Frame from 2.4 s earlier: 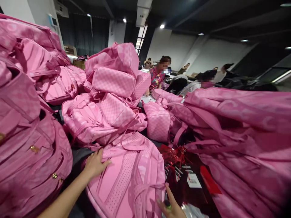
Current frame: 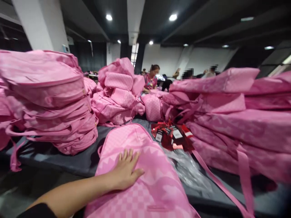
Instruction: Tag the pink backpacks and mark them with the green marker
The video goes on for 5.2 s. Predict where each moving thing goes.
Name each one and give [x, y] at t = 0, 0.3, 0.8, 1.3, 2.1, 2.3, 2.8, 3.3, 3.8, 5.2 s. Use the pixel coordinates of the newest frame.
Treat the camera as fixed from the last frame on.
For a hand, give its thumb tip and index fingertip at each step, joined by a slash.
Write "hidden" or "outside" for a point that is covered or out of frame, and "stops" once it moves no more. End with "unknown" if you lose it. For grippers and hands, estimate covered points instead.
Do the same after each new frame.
pink checkered backpack: [139, 176] [142, 182] outside [118, 177] [122, 174] [124, 171] [126, 166] [123, 162] [121, 161] [126, 172]
green marker: hidden hidden hidden [143, 180] [155, 159] [157, 171] [152, 172] [164, 170] [156, 165] [157, 171]
left hand: [143, 165]/[139, 148] [91, 167]/[100, 153] [90, 217]/[102, 162] [98, 125]/[99, 120] [138, 147]/[139, 145] [146, 152]/[142, 150] [142, 144]/[138, 137] [141, 158]/[138, 156] [141, 157]/[139, 156] [146, 159]/[139, 150]

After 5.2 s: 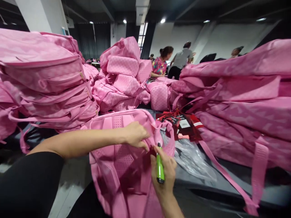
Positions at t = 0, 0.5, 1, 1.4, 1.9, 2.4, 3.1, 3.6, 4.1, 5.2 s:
pink checkered backpack: [125, 163] [131, 184] [131, 177] [131, 174] [130, 170] [130, 166] [127, 165] [128, 163] [125, 168] [140, 174]
green marker: [160, 165] [145, 167] [145, 171] [146, 164] [143, 159] [143, 159] [139, 157] [140, 157] [131, 159] [133, 162]
left hand: [148, 151]/[140, 141] [130, 149]/[136, 138] [131, 157]/[145, 136] [132, 154]/[144, 136] [133, 150]/[143, 136] [133, 149]/[142, 135] [133, 148]/[141, 135] [133, 147]/[141, 135] unknown
right hand: [151, 158]/[154, 149] [138, 160]/[137, 154] [137, 168]/[138, 157] [139, 161]/[137, 155] [137, 159]/[134, 155] [136, 157]/[134, 155] [134, 154]/[133, 153] [133, 153]/[132, 154] [128, 157]/[128, 159] [127, 160]/[125, 155]

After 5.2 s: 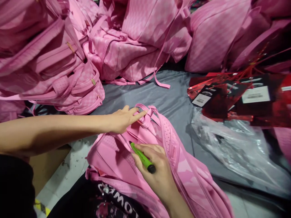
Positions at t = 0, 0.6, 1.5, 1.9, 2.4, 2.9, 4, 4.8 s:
pink checkered backpack: [152, 170] [156, 169] [154, 162] [152, 160] [153, 159] [152, 157] [144, 154] [144, 156]
green marker: [142, 157] [135, 153] [133, 143] [132, 141] [132, 141] [135, 143] [222, 135] [259, 159]
left hand: [124, 125]/[148, 111] [120, 125]/[147, 111] [122, 123]/[145, 110] [122, 122]/[145, 110] [123, 121]/[145, 110] [123, 122]/[145, 110] [120, 122]/[139, 111] [121, 123]/[141, 110]
right hand: [133, 153]/[132, 147] [129, 150]/[128, 142] [129, 140]/[127, 133] [127, 138]/[126, 130] [128, 138]/[126, 130] [129, 139]/[127, 131] [217, 135]/[223, 134] [238, 153]/[240, 159]

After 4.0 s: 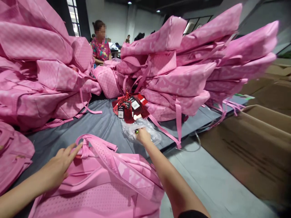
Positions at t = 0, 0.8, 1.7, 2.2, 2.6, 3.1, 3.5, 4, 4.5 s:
pink checkered backpack: [100, 185] [100, 187] [96, 199] [82, 176] [82, 180] [83, 189] [85, 207] [87, 198] [88, 203]
green marker: [137, 131] [150, 136] [82, 178] [67, 174] [65, 174] [65, 178] [65, 181] [54, 183] [54, 186]
left hand: [63, 171]/[81, 145] [63, 171]/[82, 144] [57, 202]/[48, 174] [62, 197]/[52, 171] [61, 199]/[51, 173] [63, 201]/[50, 173] [48, 210]/[48, 185] [42, 211]/[38, 183] [45, 206]/[41, 182]
right hand: [135, 133]/[137, 131] [145, 138]/[147, 141] [82, 180]/[83, 181] [66, 179]/[62, 184] [66, 176]/[65, 183] unknown

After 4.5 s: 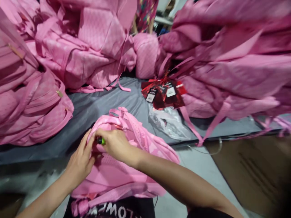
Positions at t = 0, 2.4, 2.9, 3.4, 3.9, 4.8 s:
green marker: [101, 140] hidden hidden outside [117, 59] hidden

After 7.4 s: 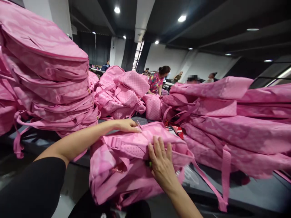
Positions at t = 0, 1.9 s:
green marker: [150, 163] [130, 183]
pink checkered backpack: [139, 160] [114, 152]
left hand: [134, 122]/[134, 123] [122, 129]/[124, 124]
right hand: [155, 161]/[149, 146] [139, 191]/[138, 171]

